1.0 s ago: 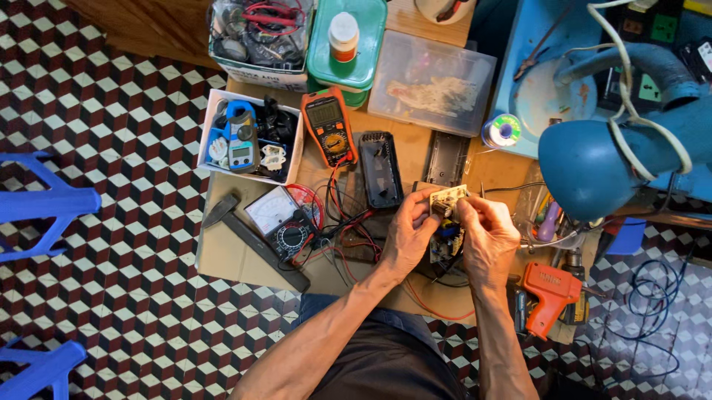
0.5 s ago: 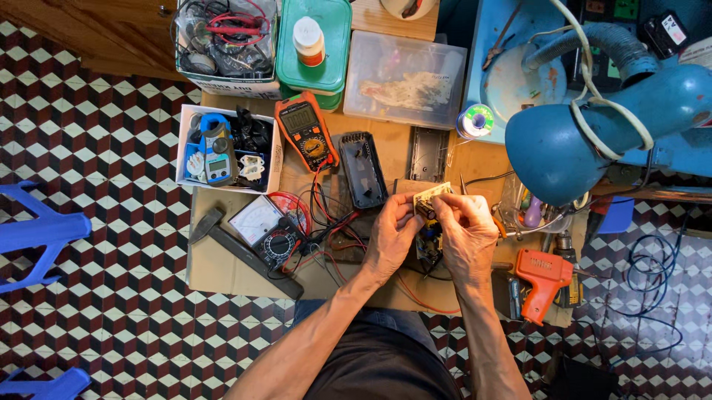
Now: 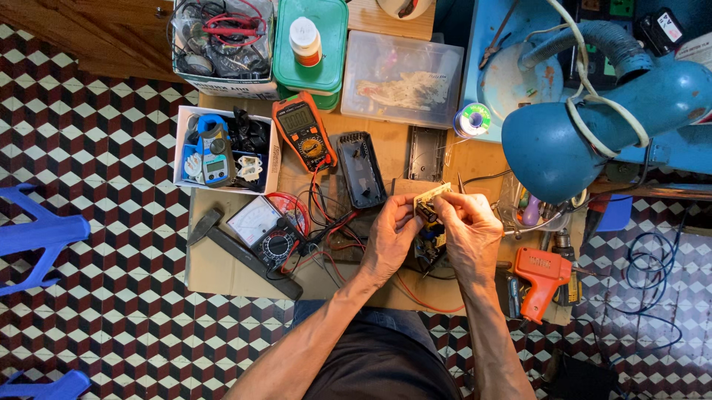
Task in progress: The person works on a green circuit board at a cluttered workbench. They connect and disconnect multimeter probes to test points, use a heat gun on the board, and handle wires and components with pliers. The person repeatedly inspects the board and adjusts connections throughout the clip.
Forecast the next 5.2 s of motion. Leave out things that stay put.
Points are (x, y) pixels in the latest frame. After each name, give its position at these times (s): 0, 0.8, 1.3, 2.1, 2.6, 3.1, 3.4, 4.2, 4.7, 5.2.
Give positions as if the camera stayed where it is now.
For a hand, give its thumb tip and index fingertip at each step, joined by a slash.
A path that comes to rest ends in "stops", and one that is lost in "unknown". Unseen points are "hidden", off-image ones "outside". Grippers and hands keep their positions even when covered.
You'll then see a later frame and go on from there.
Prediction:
small circuit board with components: (432, 213) (409, 214) (424, 213) stops
left hand: (422, 217)/(419, 199) (391, 195)/(398, 180) (385, 198)/(385, 183) (459, 296)/(467, 283) (486, 282)/(496, 265) (472, 296)/(477, 280) (483, 298)/(488, 281) (459, 253)/(458, 244) (401, 287)/(397, 279) (410, 296)/(407, 289)
right hand: (438, 203)/(441, 198) (514, 245)/(513, 241) (478, 326)/(475, 321) (477, 287)/(464, 282) (502, 265)/(490, 259) (489, 283)/(475, 280) (501, 293)/(488, 286) (493, 259)/(474, 254) (522, 136)/(528, 124) (535, 139)/(546, 130)

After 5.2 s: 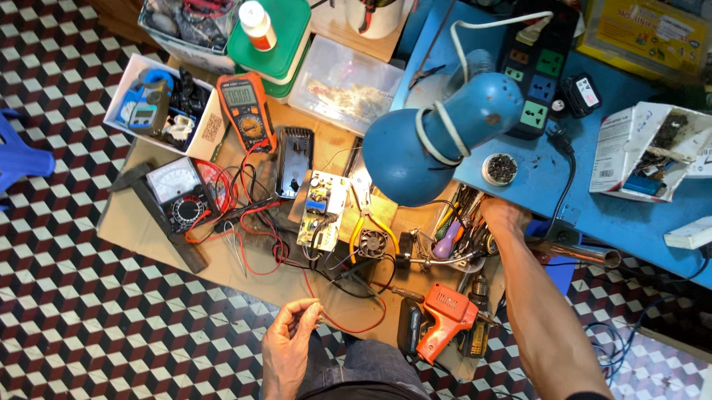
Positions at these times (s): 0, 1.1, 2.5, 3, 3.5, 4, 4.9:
orange-handled cutting pliers: hidden (495, 230) (487, 241) (479, 275) (458, 295) (459, 213) hidden
long metal tweezers: hidden (512, 243) (522, 245) (506, 276) (479, 324) (457, 363) (474, 354)
left hand: (314, 310)/(316, 303) (355, 307)/(359, 301) (430, 294)/(430, 291) (469, 299)/(469, 290) (435, 310)/(440, 304) (454, 251)/(453, 251) (379, 267)/(389, 267)
right hand: (489, 195)/(503, 190) (523, 238)/(524, 240) (525, 235)/(525, 236) (543, 253)/(537, 254) (495, 303)/(496, 299) (483, 334)/(468, 321) (462, 336)/(445, 315)

